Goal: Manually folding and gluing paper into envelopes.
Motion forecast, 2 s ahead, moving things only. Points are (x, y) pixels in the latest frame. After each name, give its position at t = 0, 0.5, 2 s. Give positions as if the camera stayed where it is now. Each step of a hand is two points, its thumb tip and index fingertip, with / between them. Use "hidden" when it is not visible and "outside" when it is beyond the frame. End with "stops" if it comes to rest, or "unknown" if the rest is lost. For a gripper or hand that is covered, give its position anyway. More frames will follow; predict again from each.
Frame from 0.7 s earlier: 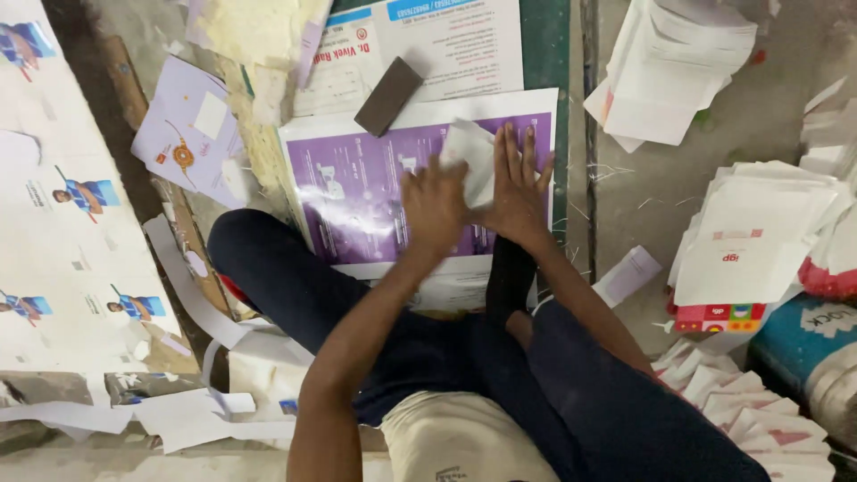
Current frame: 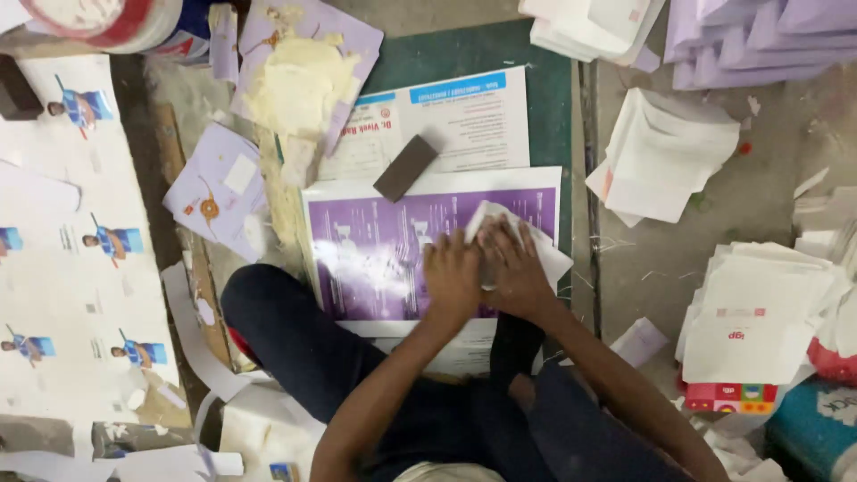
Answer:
dark rectangular block: (406, 167) (428, 123) (434, 191)
stack of white paper envelopes: (517, 246) (488, 223) (497, 218)
left hand: (471, 257)/(466, 239) (459, 130)/(419, 122) (446, 190)/(427, 147)
right hand: (470, 290)/(479, 228) (462, 278)/(462, 239) (468, 278)/(463, 244)

